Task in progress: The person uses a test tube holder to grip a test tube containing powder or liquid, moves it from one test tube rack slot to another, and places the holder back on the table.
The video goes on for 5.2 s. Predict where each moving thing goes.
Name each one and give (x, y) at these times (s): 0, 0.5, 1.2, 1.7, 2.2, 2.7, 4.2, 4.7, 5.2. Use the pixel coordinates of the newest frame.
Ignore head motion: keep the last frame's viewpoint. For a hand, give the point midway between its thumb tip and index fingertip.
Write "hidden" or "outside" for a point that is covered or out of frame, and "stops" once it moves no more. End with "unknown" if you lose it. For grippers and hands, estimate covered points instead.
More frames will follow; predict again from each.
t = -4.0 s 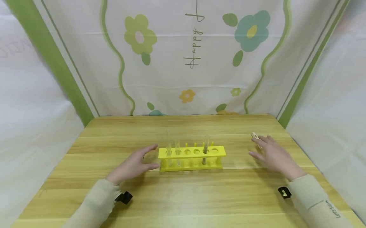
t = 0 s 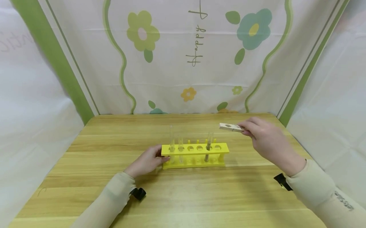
wooden test tube holder: (241, 129) (228, 132) (225, 130) (224, 132) (223, 136) (221, 142) (221, 143) (224, 136) (227, 130)
glass test tube with dark powder: (208, 147) (208, 147) (208, 147) (208, 147) (208, 147) (208, 147) (209, 143) (212, 136) (214, 131)
right hand: (241, 130) (229, 132) (226, 131) (225, 133) (223, 138) (222, 143) (222, 143) (225, 137) (228, 130)

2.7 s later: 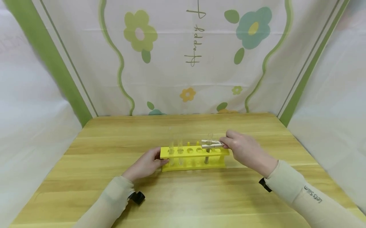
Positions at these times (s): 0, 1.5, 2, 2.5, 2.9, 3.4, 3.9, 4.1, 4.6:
wooden test tube holder: (221, 144) (221, 145) (224, 138) (227, 132) (230, 125) (236, 121) (237, 122) (238, 123) (237, 127)
glass test tube with dark powder: (208, 149) (208, 145) (212, 138) (213, 133) (215, 127) (219, 123) (221, 124) (222, 125) (222, 128)
right hand: (222, 145) (222, 145) (225, 139) (228, 132) (232, 125) (237, 121) (238, 123) (239, 124) (238, 127)

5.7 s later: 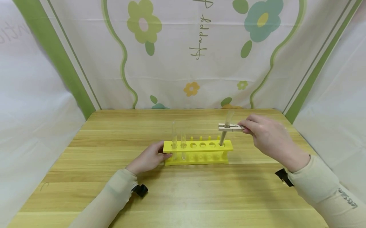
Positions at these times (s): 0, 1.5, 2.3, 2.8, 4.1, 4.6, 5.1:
wooden test tube holder: (241, 128) (235, 140) (234, 142) (234, 143) (240, 128) (256, 111) (275, 106)
glass test tube with dark powder: (226, 128) (222, 141) stops
right hand: (242, 129) (236, 141) (235, 144) (235, 145) (241, 129) (258, 112) (276, 106)

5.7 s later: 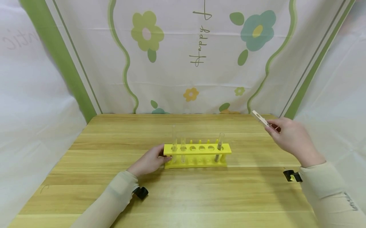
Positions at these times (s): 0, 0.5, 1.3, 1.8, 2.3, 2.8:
wooden test tube holder: (268, 124) (262, 140) (250, 145) (242, 141) stops
right hand: (268, 126) (261, 143) (250, 149) (243, 145) (239, 147) (239, 146)

